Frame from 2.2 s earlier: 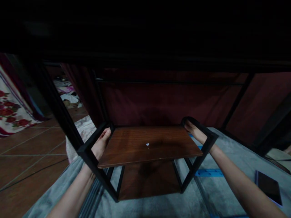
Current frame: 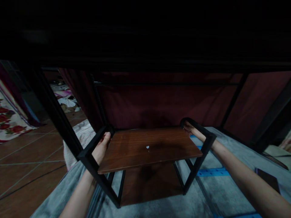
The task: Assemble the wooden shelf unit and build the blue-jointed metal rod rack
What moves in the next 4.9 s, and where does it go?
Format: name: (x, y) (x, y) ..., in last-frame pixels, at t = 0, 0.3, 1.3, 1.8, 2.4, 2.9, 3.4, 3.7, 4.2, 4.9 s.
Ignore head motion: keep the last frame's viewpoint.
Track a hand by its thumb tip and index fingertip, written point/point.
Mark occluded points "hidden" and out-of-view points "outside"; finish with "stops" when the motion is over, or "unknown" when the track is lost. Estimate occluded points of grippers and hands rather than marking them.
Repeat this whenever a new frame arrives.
wooden shelf unit with black metal frame: (149, 157) (149, 158) (147, 159) (154, 162) (154, 161) (154, 161) (151, 160) (153, 160) stops
right hand: (181, 127)/(185, 129) (181, 127)/(185, 130) (208, 156)/(202, 156) (212, 154)/(212, 161) (211, 152)/(211, 158) (211, 153)/(207, 157) (209, 152)/(207, 156) (210, 151)/(207, 156) (213, 152)/(204, 150) (208, 159)/(197, 156)

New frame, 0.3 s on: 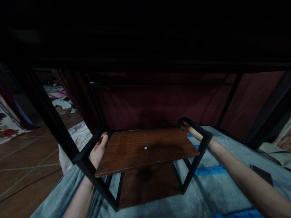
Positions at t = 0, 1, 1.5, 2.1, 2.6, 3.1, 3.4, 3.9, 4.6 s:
wooden shelf unit with black metal frame: (147, 159) (145, 160) (152, 163) (152, 162) (152, 161) (149, 161) (151, 161) stops
right hand: (178, 126)/(182, 129) (206, 154)/(200, 154) (209, 153)/(209, 159) (208, 151)/(208, 156) (208, 152)/(205, 156) (206, 151)/(204, 155) (207, 150)/(205, 155) (210, 151)/(202, 149) (205, 158)/(195, 155)

